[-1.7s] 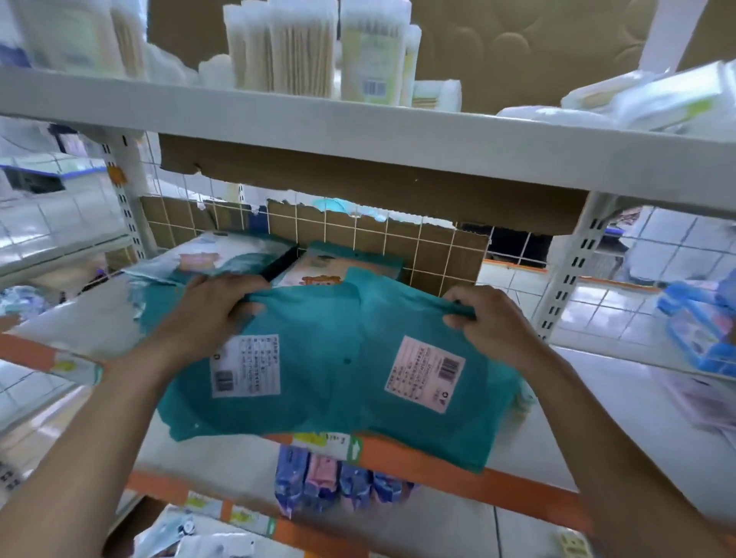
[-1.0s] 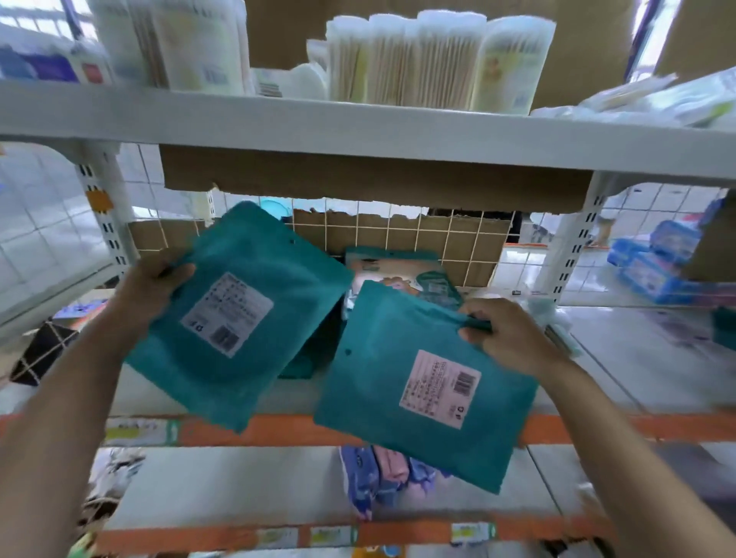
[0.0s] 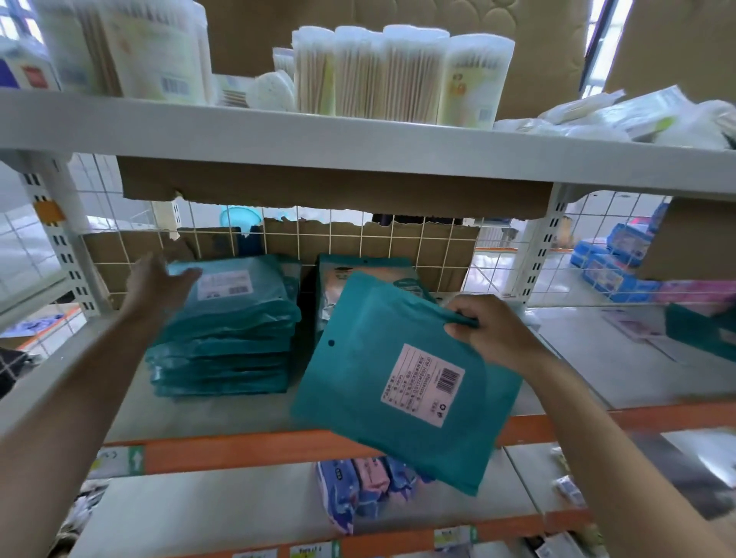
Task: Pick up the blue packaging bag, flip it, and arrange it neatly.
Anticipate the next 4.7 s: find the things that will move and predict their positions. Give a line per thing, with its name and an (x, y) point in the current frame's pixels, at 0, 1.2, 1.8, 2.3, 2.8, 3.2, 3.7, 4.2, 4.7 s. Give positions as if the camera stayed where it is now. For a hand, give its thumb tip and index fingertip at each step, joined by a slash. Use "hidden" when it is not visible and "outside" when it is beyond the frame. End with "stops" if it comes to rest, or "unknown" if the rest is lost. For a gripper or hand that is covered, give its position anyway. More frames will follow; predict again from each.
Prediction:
teal bag with orange ring cartoon print: (408, 377) (429, 338) (468, 366) (438, 382) (422, 347) (443, 347) (425, 304) (398, 311) (383, 300)
left hand: (203, 267)/(179, 256) (409, 324)/(419, 311) (477, 284)/(490, 290) (413, 306)/(404, 260) (380, 369)/(372, 340) (388, 329)/(388, 309) (337, 383)/(318, 356) (327, 405)/(311, 389) (326, 403)/(308, 385)
right hand: (441, 324)/(439, 326) (458, 324)/(449, 317) (557, 340)/(495, 321) (501, 359)/(492, 353) (489, 342)/(483, 325) (491, 376)/(471, 355) (465, 320)/(465, 312) (448, 320)/(464, 300) (413, 330)/(412, 300)

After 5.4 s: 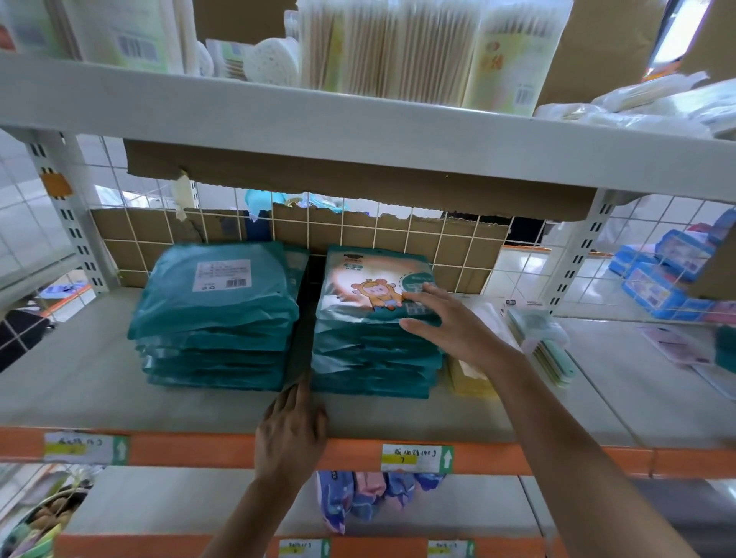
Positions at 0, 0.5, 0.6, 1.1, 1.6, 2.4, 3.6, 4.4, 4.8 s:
teal bag with gray ring cartoon print: (216, 288) (216, 288) (216, 288) (216, 288) (216, 288) (220, 286) (235, 278) (218, 332) (210, 297)
left hand: (316, 413)/(302, 391) (319, 409)/(304, 388) (318, 412)/(301, 391) (313, 412)/(301, 368) (199, 415)/(182, 371) (154, 314)/(180, 297) (78, 285)/(4, 223) (121, 321)/(110, 307) (121, 272)/(132, 265)
right hand: (400, 319)/(402, 288) (415, 358)/(449, 296) (417, 376)/(453, 314) (405, 435)/(433, 365) (337, 468)/(353, 390) (237, 373)/(260, 311) (283, 312)/(285, 295) (311, 361)/(331, 337) (280, 398)/(290, 370)

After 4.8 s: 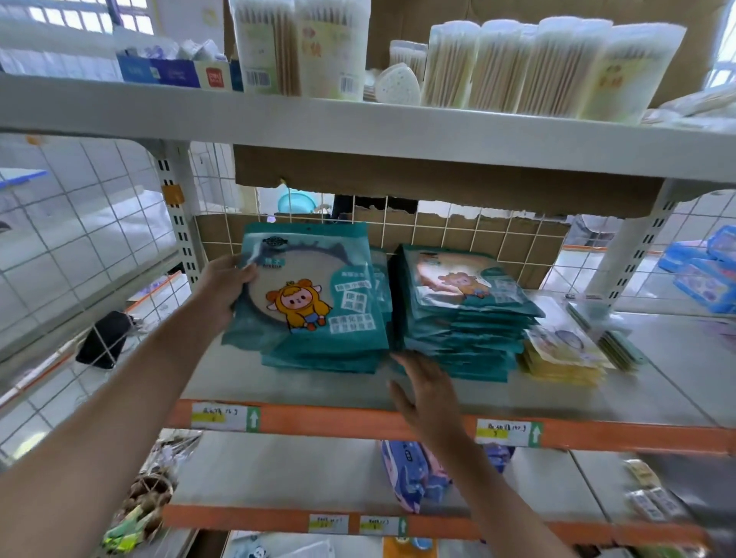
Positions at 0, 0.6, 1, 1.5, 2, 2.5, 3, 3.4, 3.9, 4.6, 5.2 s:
teal bag with gray ring cartoon print: (307, 290) (321, 275) (328, 280) (331, 277) (335, 276) (330, 265) (330, 265) (330, 265) (330, 265) hidden hidden
left hand: (257, 266)/(258, 260) (279, 256)/(279, 247) (340, 293)/(320, 255) (331, 309)/(340, 275) (335, 307)/(341, 272) (344, 323)/(348, 276) (427, 399)/(436, 353) (607, 451)/(583, 387) (735, 453)/(719, 396) outside outside
right hand: (389, 375)/(393, 352) (381, 377)/(388, 342) (382, 379)/(388, 341) (382, 380)/(390, 343) (384, 380)/(390, 343) (384, 381)/(389, 344) (468, 403)/(470, 362) (634, 456)/(618, 403) outside outside outside

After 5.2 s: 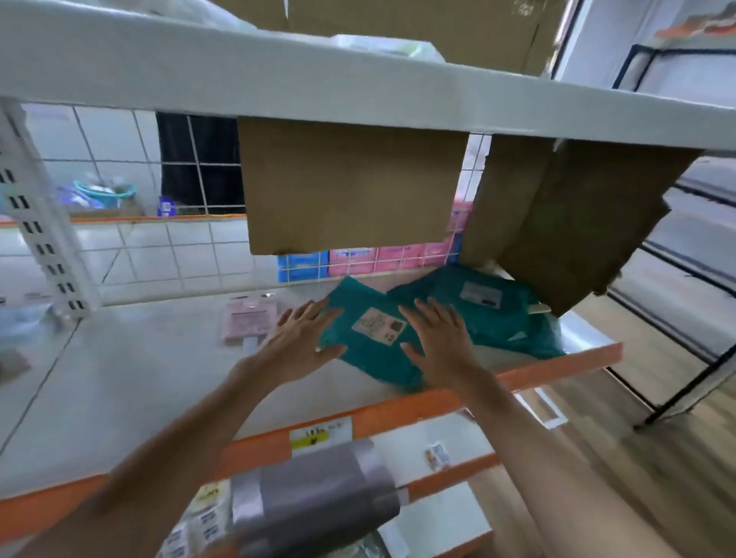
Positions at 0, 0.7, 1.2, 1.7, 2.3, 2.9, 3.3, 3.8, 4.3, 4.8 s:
teal bag with cream label: (373, 331) (373, 331) (372, 340) (370, 340) (366, 341) (362, 347) (367, 351) (368, 356) (371, 342) (373, 321)
teal bag with white circle cartoon print: (483, 301) (483, 301) (473, 308) (461, 309) (471, 311) (499, 307) (500, 305) (503, 304) (505, 303) (494, 292)
left hand: (347, 341)/(345, 298) (411, 317)/(408, 286) (409, 300)/(393, 273) (417, 304)/(397, 279) (400, 300)/(382, 275) (393, 337)/(394, 302) (396, 336)/(393, 304) (402, 339)/(398, 311) (404, 310)/(400, 291) (400, 281)/(402, 279)
right hand: (401, 336)/(400, 299) (458, 303)/(460, 275) (446, 283)/(449, 262) (469, 282)/(466, 278) (475, 281)/(479, 271) (499, 273)/(496, 262) (501, 275)/(502, 263) (505, 276)/(507, 263) (507, 274)/(509, 264) (493, 261)/(486, 251)

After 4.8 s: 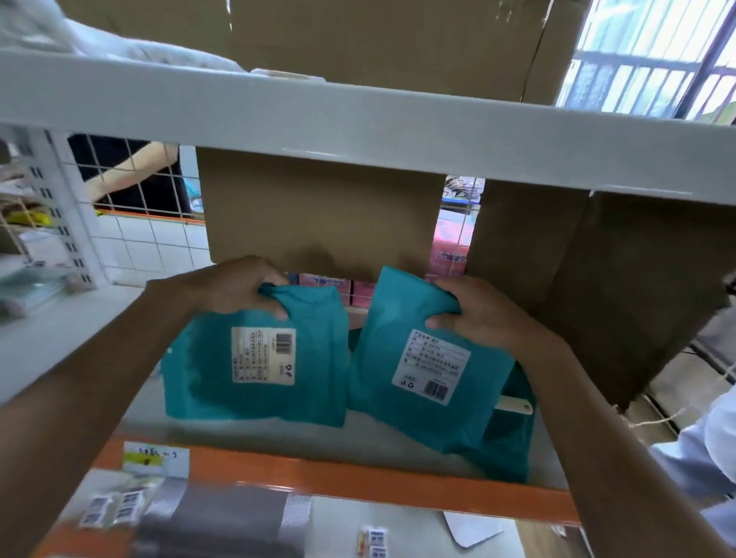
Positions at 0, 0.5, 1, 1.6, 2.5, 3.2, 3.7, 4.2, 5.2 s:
teal bag with cream label: (258, 354) (94, 355) outside outside outside outside outside outside outside
teal bag with white circle cartoon print: (428, 361) (288, 342) outside outside outside outside outside outside outside
left hand: (288, 318)/(285, 316) (101, 315)/(93, 315) outside outside outside outside unknown
right hand: (422, 321)/(420, 306) (280, 298)/(290, 287) outside outside outside outside outside outside outside

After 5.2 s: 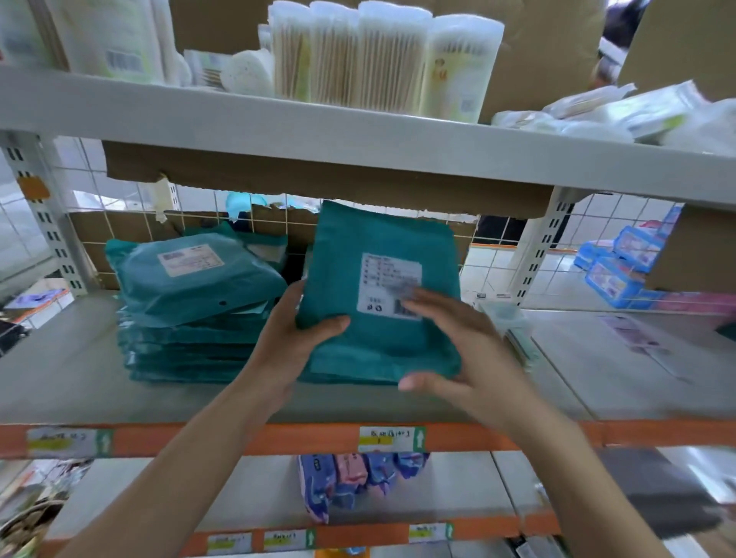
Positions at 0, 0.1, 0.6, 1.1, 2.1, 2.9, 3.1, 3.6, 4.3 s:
teal bag with white circle cartoon print: (382, 291) (380, 287) (427, 280) (403, 325) (386, 386) (386, 307) (385, 306) (366, 283) (357, 273)
left hand: (348, 319)/(336, 279) (352, 308)/(339, 268) (358, 277)/(346, 246) (368, 310)/(369, 284) (367, 318)/(372, 267) (286, 410)/(289, 405) stops
right hand: (398, 380)/(398, 300) (399, 387)/(401, 311) (462, 307)/(465, 286) (474, 328)/(460, 304) (427, 380)/(439, 381) (421, 315)/(419, 320) (440, 330)/(437, 322) (420, 299)/(417, 285) (408, 284)/(414, 280)

